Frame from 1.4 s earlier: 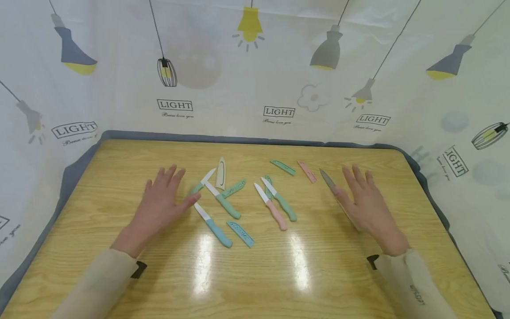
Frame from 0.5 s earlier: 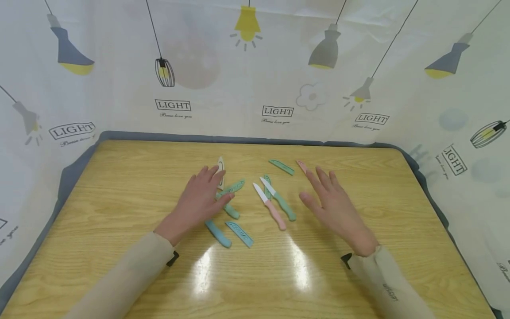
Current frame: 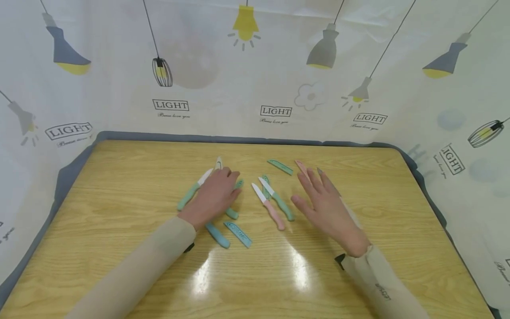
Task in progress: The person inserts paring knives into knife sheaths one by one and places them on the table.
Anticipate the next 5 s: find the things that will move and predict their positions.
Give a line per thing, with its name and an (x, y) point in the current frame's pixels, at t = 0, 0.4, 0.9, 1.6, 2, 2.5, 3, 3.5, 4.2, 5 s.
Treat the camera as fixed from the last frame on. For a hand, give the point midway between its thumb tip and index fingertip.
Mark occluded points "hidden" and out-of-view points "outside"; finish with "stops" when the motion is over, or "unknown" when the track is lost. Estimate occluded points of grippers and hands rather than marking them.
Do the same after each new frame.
green knife sheath: (238, 185) (241, 185) (241, 183) (234, 173) (231, 176) (222, 179) (216, 185) (216, 186) (217, 185) (222, 184)
green paring knife: (277, 198) (277, 198) (277, 198) (277, 198) (277, 198) (277, 198) (276, 196) (279, 196) (282, 192) (268, 207)
left hand: (240, 182) (242, 187) (238, 185) (241, 172) (237, 169) (226, 171) (222, 174) (221, 176) (221, 174) (224, 173)

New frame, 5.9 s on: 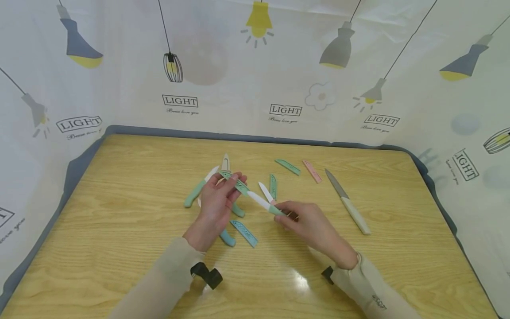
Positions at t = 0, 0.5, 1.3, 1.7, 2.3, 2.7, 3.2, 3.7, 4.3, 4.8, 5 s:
green knife sheath: (234, 183) (237, 184) (241, 187) (244, 188) (251, 192) (252, 192) (257, 190) (291, 180) (332, 173) (347, 173) (350, 174)
green paring knife: (271, 208) (271, 208) (269, 207) (270, 207) (269, 205) (269, 204) (274, 203) (305, 195) (343, 188) (357, 189) (359, 190)
left hand: (235, 173) (237, 175) (243, 178) (245, 178) (253, 183) (253, 182) (255, 181) (232, 176) (212, 173) (198, 174) (196, 174)
right hand: (274, 211) (273, 212) (270, 210) (270, 209) (270, 208) (270, 207) (276, 205) (304, 196) (339, 189) (352, 189) (354, 190)

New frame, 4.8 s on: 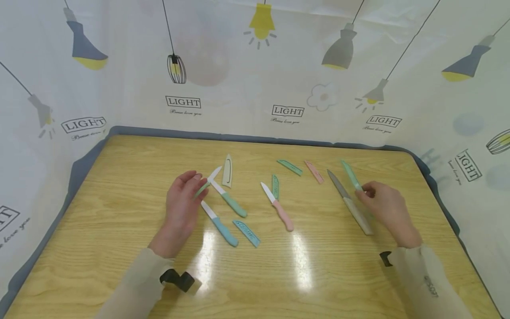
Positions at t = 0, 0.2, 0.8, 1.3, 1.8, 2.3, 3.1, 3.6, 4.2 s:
cream knife sheath: (228, 172) (228, 172) (228, 172) (228, 172) (228, 172) (228, 172) (228, 172) (234, 168) (241, 164)
green paring knife: (206, 184) (206, 184) (206, 184) (206, 184) (206, 184) hidden hidden hidden (207, 169)
left hand: (201, 174) (199, 174) (198, 174) (199, 173) (211, 165) (230, 158) (234, 172) (235, 170) (237, 169)

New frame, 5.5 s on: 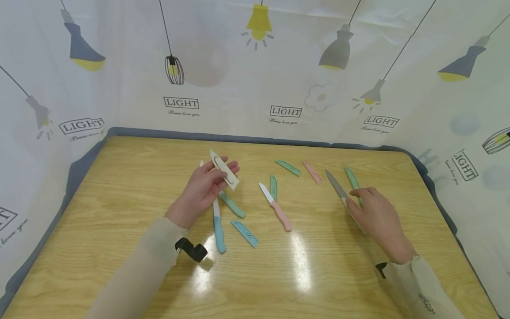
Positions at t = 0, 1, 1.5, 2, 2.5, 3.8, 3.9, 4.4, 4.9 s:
cream knife sheath: (225, 170) (223, 175) (225, 176) (226, 176) (226, 177) (229, 179) stops
cream-handled steel knife: (345, 200) (345, 201) (348, 198) (340, 195) (318, 205) (292, 215) (292, 215) (292, 215) (288, 213)
right hand: (345, 195) (342, 202) (344, 199) (336, 194) (313, 203) (289, 214) (288, 214) (288, 213) (286, 209)

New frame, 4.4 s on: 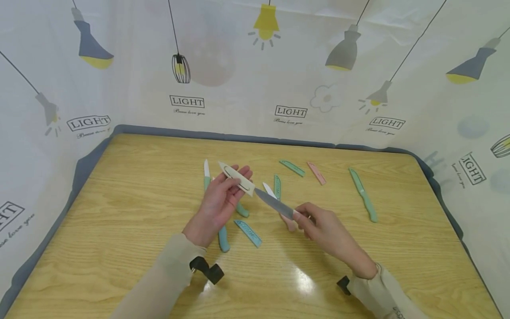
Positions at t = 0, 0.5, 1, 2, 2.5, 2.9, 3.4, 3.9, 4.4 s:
cream knife sheath: (237, 178) (240, 179) (247, 181) (251, 184) (253, 186) (256, 188) (258, 189) (257, 189) (264, 190)
cream-handled steel knife: (296, 215) (292, 213) (289, 210) (282, 207) (280, 206) (279, 205) (278, 204) (278, 205) (286, 206)
left hand: (240, 170) (240, 168) (249, 172) (253, 177) (255, 178) (258, 179) (260, 181) (260, 180) (265, 180)
right hand: (291, 213) (290, 210) (285, 209) (280, 207) (278, 206) (277, 205) (277, 205) (277, 205) (287, 207)

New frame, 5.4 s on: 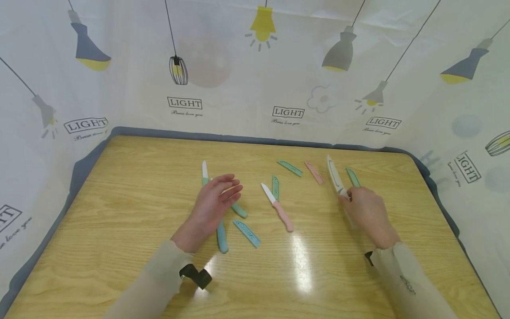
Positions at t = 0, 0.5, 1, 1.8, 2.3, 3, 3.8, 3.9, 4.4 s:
left hand: (234, 178) (231, 179) (226, 180) (219, 172) (229, 164) (216, 154) (259, 159) (267, 161) (294, 164)
right hand: (339, 199) (345, 201) (343, 202) (326, 193) (316, 197) (312, 197) stops

